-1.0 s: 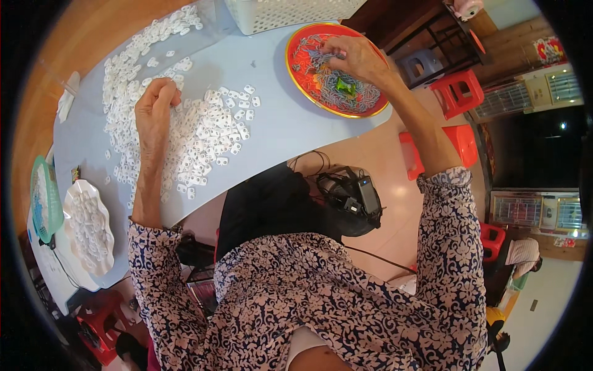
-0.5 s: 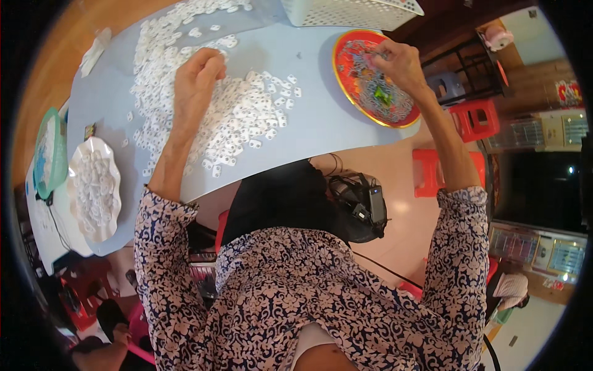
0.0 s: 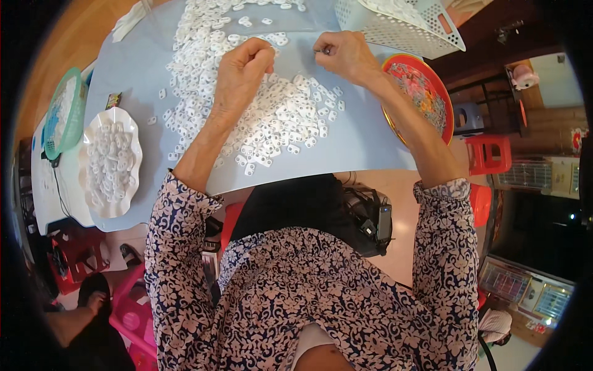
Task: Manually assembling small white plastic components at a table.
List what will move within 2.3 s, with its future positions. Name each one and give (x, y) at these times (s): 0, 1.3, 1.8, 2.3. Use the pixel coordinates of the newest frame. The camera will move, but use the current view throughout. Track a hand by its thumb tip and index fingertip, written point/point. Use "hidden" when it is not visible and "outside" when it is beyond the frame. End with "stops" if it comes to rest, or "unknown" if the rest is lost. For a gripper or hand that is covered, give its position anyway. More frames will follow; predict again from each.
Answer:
bunch of small gray metal pins: (325, 50) (319, 62) stops
right hand: (323, 54)/(322, 50) (317, 44)/(315, 40) (316, 46)/(315, 43) (298, 38)/(297, 38)

